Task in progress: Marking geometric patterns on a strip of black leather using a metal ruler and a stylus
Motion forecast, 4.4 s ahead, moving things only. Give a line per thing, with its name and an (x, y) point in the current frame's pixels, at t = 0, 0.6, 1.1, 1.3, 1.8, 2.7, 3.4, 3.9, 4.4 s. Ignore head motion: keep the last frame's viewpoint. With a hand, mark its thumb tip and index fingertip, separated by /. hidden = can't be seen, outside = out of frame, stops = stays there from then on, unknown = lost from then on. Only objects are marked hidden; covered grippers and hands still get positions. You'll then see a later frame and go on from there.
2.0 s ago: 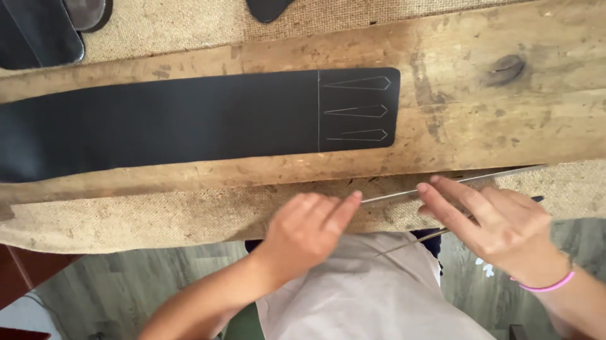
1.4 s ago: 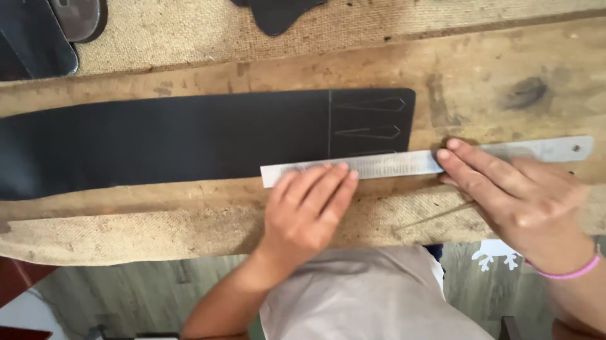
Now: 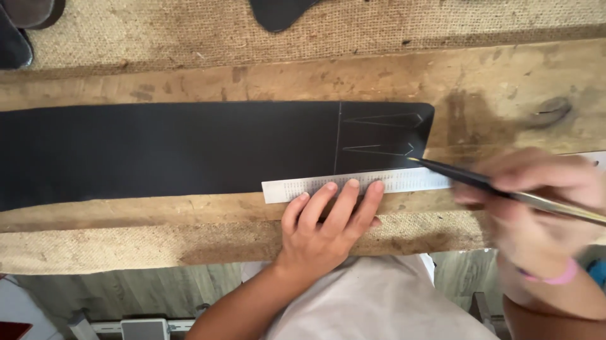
metal ruler: (437, 178) (441, 179) (447, 176) (449, 175) (454, 175) (414, 226) (407, 232) stops
long black and gold stylus pen: (526, 197) (523, 204) (470, 222) (454, 224) (458, 212) (578, 209) (491, 119) (446, 153) (442, 153)
left hand: (379, 224)/(377, 186) (378, 195)/(379, 185) (367, 203)/(375, 188) (365, 209)/(371, 192) (365, 208)/(377, 189) (329, 253)/(325, 242) (370, 255)/(332, 204) stops
right hand: (499, 198)/(508, 189) (473, 196)/(477, 182) (395, 205)/(399, 185) (377, 206)/(382, 186) (392, 198)/(393, 180) (541, 200)/(547, 211) (354, 171)/(373, 176) (356, 173)/(365, 188) (355, 170)/(365, 187)

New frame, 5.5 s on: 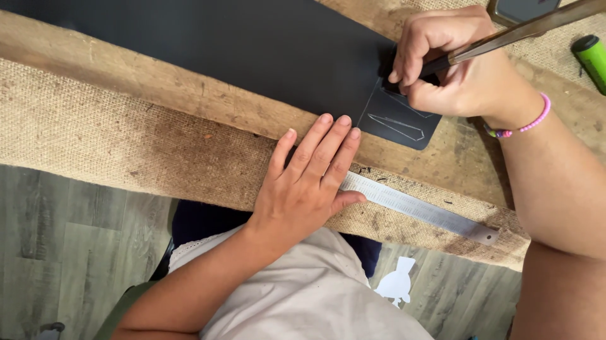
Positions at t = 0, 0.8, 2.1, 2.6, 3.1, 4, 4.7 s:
long black and gold stylus pen: (502, 39) (504, 38) (515, 9) (601, 11) (587, 115) (517, 81) (511, 77)
left hand: (370, 199)/(357, 132) (371, 199)/(357, 132) (371, 201)/(357, 132) (370, 202)/(355, 135) (366, 200)/(353, 140) (363, 201)/(350, 148) (362, 201)/(350, 150)
right hand: (404, 76)/(414, 83) (402, 78)/(415, 84) (413, 49)/(425, 51) (519, 15)/(522, 9) (465, 85)/(500, 90) (406, 60)/(433, 75) (407, 51)/(431, 69)

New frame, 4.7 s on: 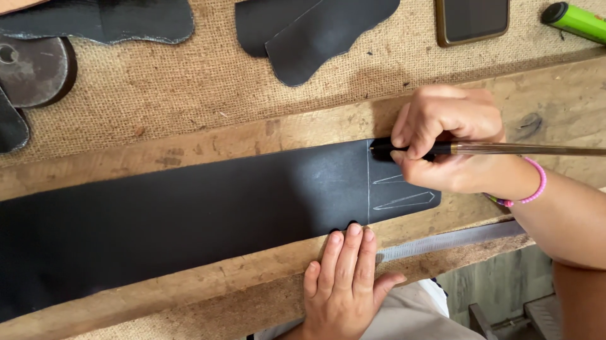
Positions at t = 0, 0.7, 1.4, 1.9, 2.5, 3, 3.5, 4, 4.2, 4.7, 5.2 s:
long black and gold stylus pen: (502, 149) (502, 154) (497, 160) (495, 159) (498, 176) (490, 180) (483, 185) (483, 187) (481, 184) (481, 179) (484, 189)
right hand: (382, 143)/(416, 160) (388, 138)/(422, 155) (381, 146)/(417, 164) (383, 142)/(419, 163) (388, 154)/(422, 174) (387, 158)/(418, 176) (390, 167)/(416, 185) (396, 173)/(419, 191) (390, 167)/(416, 186) (389, 159)/(422, 177) (403, 174)/(423, 195)

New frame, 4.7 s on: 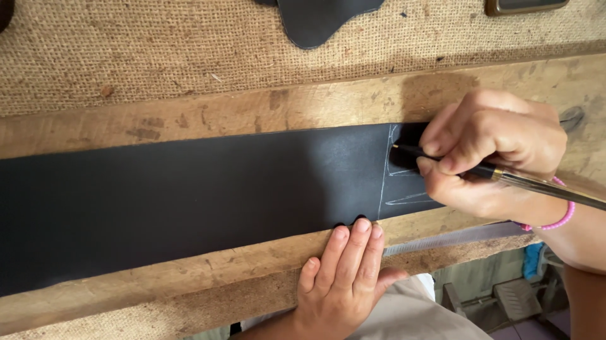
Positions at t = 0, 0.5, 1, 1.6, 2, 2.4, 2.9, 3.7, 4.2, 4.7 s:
long black and gold stylus pen: (526, 183) (527, 195) (525, 209) (517, 213) (513, 222) (512, 223) (511, 224) (512, 215) (514, 217) (514, 220)
right hand: (413, 149)/(451, 174) (426, 168)/(450, 195) (414, 174)/(450, 199) (411, 175)/(446, 203) (406, 196)/(441, 214) (406, 208)/(446, 220) (405, 207)/(446, 220) (410, 181)/(444, 207) (412, 181)/(445, 207) (411, 187)/(442, 212)

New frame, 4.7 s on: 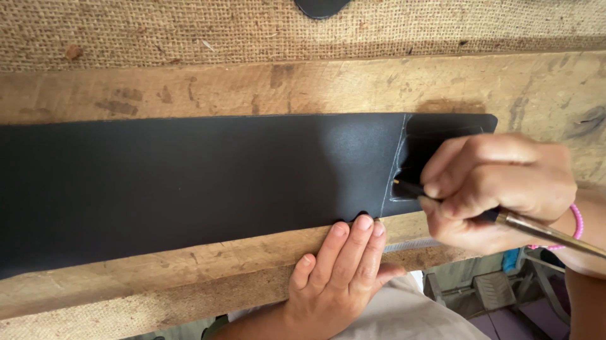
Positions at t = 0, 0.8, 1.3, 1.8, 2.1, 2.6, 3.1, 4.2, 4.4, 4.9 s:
long black and gold stylus pen: (532, 228) (531, 231) (531, 223) (539, 241) (525, 249) (521, 255) (522, 255) outside outside outside
left hand: (407, 271)/(380, 228) (407, 271)/(380, 227) (406, 270)/(380, 227) (408, 271)/(383, 225) (406, 271)/(381, 227) (406, 271)/(380, 228) (406, 270)/(381, 228) (401, 291)/(383, 246) (384, 295)/(374, 256) (401, 303)/(391, 263)
right hand: (420, 184)/(452, 213) (413, 197)/(456, 220) (417, 183)/(453, 212) (434, 207)/(467, 231) (417, 213)/(446, 232) (420, 216)/(447, 237) (415, 220)/(453, 240) outside outside (542, 131)/(595, 137)

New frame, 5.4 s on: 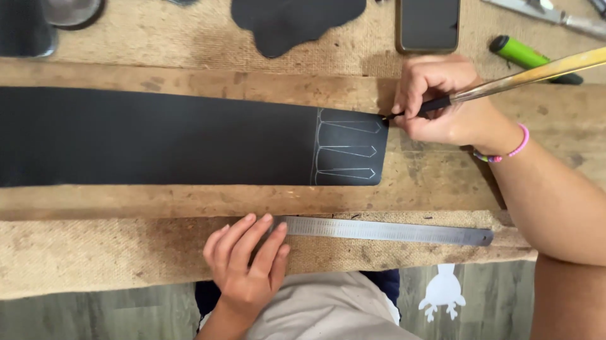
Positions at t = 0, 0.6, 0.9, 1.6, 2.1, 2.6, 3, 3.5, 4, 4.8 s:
long black and gold stylus pen: (502, 84) (502, 97) (490, 102) (479, 113) (487, 99) (477, 147) (472, 153) (471, 155) (476, 151) (464, 179)
left hand: (284, 248)/(285, 228) (296, 245)/(292, 236) (293, 246)/(287, 229) (386, 242)/(366, 194) (385, 239)/(367, 193) stops
right hand: (390, 115)/(416, 117) (387, 120)/(414, 125) (380, 125)/(411, 130) (377, 125)/(405, 135) (392, 111)/(417, 116) (381, 144)/(411, 156) (376, 144)/(403, 160) (376, 143)/(402, 161) (383, 147)/(409, 161) (372, 176)/(399, 185)

